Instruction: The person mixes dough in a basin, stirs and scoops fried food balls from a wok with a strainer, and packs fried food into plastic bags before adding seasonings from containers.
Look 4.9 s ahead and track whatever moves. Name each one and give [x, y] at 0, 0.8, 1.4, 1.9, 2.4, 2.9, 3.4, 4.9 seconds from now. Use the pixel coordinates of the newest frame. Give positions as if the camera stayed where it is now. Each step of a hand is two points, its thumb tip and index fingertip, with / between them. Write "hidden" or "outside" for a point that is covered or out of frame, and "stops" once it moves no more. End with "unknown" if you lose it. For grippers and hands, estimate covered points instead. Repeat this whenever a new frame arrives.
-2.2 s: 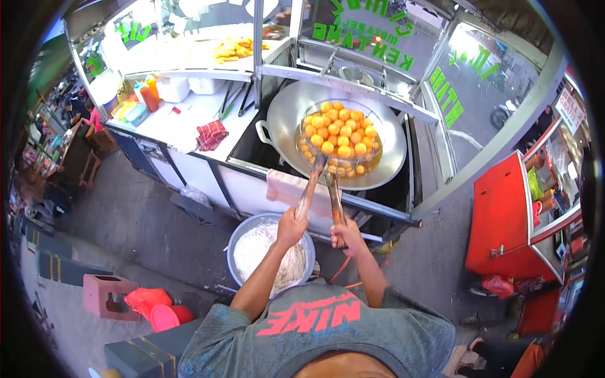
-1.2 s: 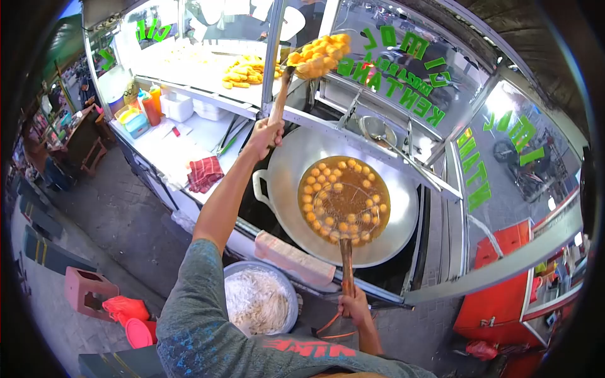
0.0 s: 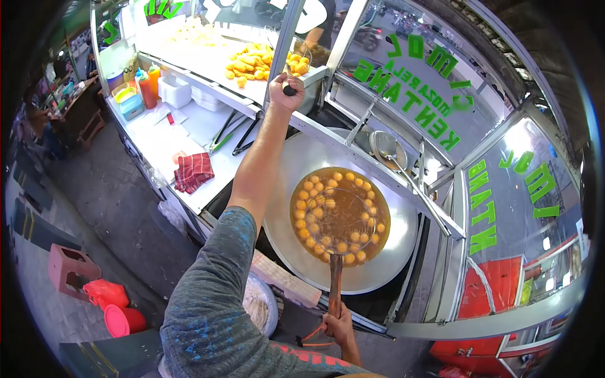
wire strainer with light wooden handle: [289, 64] [297, 59] [323, 100] [281, 255] [296, 241] [310, 250] [315, 262] [298, 202]
wire strainer with dark wooden handle: [337, 251] [337, 252] [344, 261] [382, 277] [383, 244] [355, 246] [342, 267] [336, 210]
left hand: [284, 73]/[284, 78] [289, 69]/[298, 72] [313, 170]/[325, 179] [223, 285]/[222, 276] [274, 275]/[266, 280] [289, 279]/[277, 282] [286, 297]/[285, 298] [281, 268]/[274, 269]
right hand: [326, 316]/[329, 305] [326, 317]/[330, 308] [328, 326]/[331, 318] [369, 329]/[385, 314] [381, 290]/[391, 274] [365, 296]/[371, 277] [344, 311]/[350, 298] [346, 243]/[343, 245]

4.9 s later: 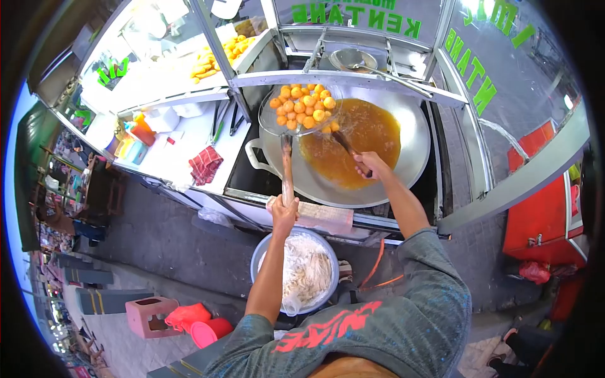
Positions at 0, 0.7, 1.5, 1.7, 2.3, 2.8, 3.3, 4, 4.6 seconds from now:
wire strainer with light wooden handle: [287, 137] [293, 163] [290, 178] [277, 164] [317, 42] [339, 58] stops
wire strainer with dark wooden handle: [337, 134] [364, 150] [375, 103] [382, 70] [366, 71] stops
left hand: [298, 198]/[293, 203] [298, 221]/[287, 219] [290, 254]/[285, 254] [278, 253]/[273, 253] [327, 103]/[323, 111] [341, 108]/[337, 114] [316, 118]/[313, 116] [252, 318]/[244, 313] [271, 339]/[274, 342]
right hand: [355, 157]/[355, 160] [388, 195]/[394, 185] [416, 199]/[418, 172] [407, 132]/[416, 110] [401, 142]/[403, 134] [393, 255]/[394, 247] [395, 215]/[398, 213] [397, 237]/[400, 235] [343, 299]/[345, 299]

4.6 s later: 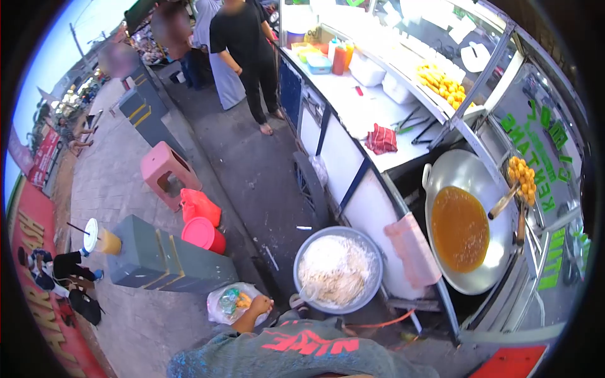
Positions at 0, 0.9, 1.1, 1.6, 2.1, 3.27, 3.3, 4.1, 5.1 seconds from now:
red lighter: [359, 91] [359, 91] [359, 91] [355, 86] [381, 103] stops
small clear plastic bag: hidden hidden hidden hidden hidden [337, 80] [336, 79] [321, 62] [315, 57]
left hand: [274, 301]/[271, 305] [237, 253]/[239, 256] [239, 226]/[234, 228] [229, 185]/[229, 188] [226, 151]/[226, 149] [322, 84]/[326, 81] [323, 86]/[327, 82] [321, 62]/[322, 64] [313, 57]/[314, 58]
right hand: [351, 324]/[349, 326] [271, 263]/[278, 263] [272, 238]/[278, 241] [342, 78]/[344, 77] [368, 95]/[372, 93] [341, 76]/[341, 77] [343, 74]/[342, 75] [322, 62]/[328, 59] [392, 108]/[396, 113]

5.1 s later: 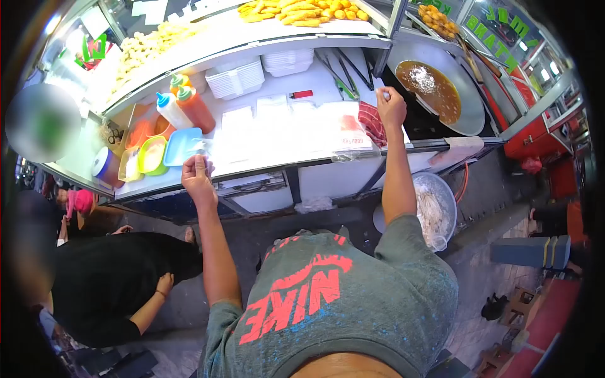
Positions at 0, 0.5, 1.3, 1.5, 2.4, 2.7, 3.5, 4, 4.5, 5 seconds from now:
small clear plastic bag: [199, 151] [193, 148] [115, 126] [92, 125] [110, 75] [117, 67] [121, 71] stops
translucent plastic scoop: hidden hidden hidden hidden hidden [127, 57] [125, 51] [143, 64] [106, 51] [133, 51]
left hand: [199, 156]/[200, 155] [198, 148]/[199, 149] [117, 130]/[117, 126] [91, 135]/[90, 128] [109, 80]/[109, 73] [117, 75]/[114, 73] [116, 68]/[114, 70] [113, 72]/[110, 73] [113, 64]/[109, 70] [115, 68]/[113, 69]
right hand: [378, 90]/[383, 91] [378, 112]/[379, 105] [133, 102]/[141, 98] [117, 82]/[122, 79] [149, 53]/[150, 54] [133, 52]/[133, 52] [131, 45]/[134, 45] [147, 59]/[149, 58] [112, 39]/[113, 38] [142, 46]/[145, 46]

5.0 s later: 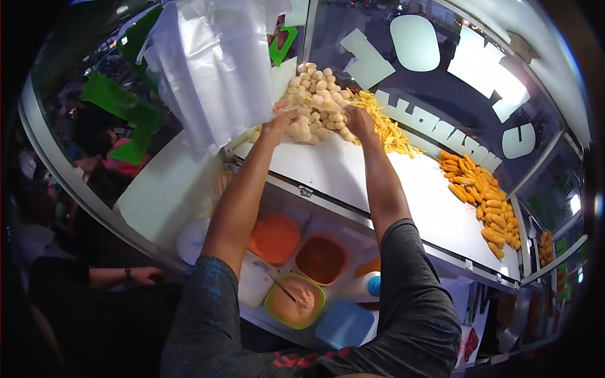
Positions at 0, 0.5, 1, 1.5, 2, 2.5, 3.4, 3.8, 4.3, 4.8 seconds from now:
small clear plastic bag: [301, 125] [304, 126] [303, 119] [298, 122] [304, 118] [297, 124] [302, 123] [304, 124] [306, 130] [308, 160]
translucent plastic scoop: [327, 103] [347, 134] [312, 76] [323, 126] [310, 81] [333, 119] [393, 153] [371, 143] hidden hidden
left hand: [300, 111]/[291, 104] [301, 107]/[287, 101] [304, 101]/[294, 95] [298, 107]/[292, 102] [305, 100]/[291, 94] [294, 105]/[283, 99] [302, 111]/[288, 102] [301, 118]/[290, 106] [305, 117]/[294, 106] [333, 156]/[289, 128]
right hand: [345, 112]/[346, 113] [357, 118]/[356, 114] [340, 78]/[338, 78] [336, 126]/[336, 126] [328, 76]/[329, 79] [355, 119]/[355, 117] [415, 138]/[413, 135] [392, 140]/[389, 138] [315, 122]/[307, 116] [306, 143]/[304, 134]

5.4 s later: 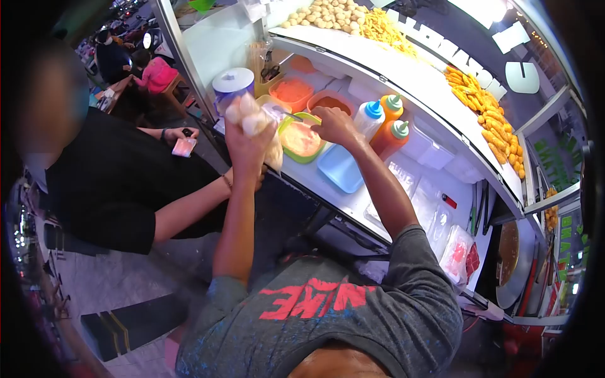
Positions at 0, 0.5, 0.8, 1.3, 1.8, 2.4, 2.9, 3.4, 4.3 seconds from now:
small clear plastic bag: [259, 128] [285, 204] [281, 199] [284, 203] [279, 199] [284, 198] [304, 222] [313, 248] [277, 159]
metal seasoning spoon: [295, 116] [286, 110] [277, 109] [328, 151] [287, 120] [328, 112] [371, 194] [381, 217] [312, 138]
left hand: [272, 124]/[242, 102] [303, 208]/[280, 177] [298, 205]/[277, 176] [299, 208]/[279, 179] [295, 204]/[274, 177] [299, 204]/[279, 175] [318, 231]/[304, 199] [327, 258]/[316, 226] [290, 163]/[267, 137]
right hand: [315, 127]/[315, 115] [291, 118]/[295, 103] [285, 109]/[280, 106] [341, 162]/[337, 157] [298, 126]/[294, 121] [333, 124]/[330, 118] [382, 221]/[381, 215] [394, 242]/[395, 235] [324, 139]/[321, 136]

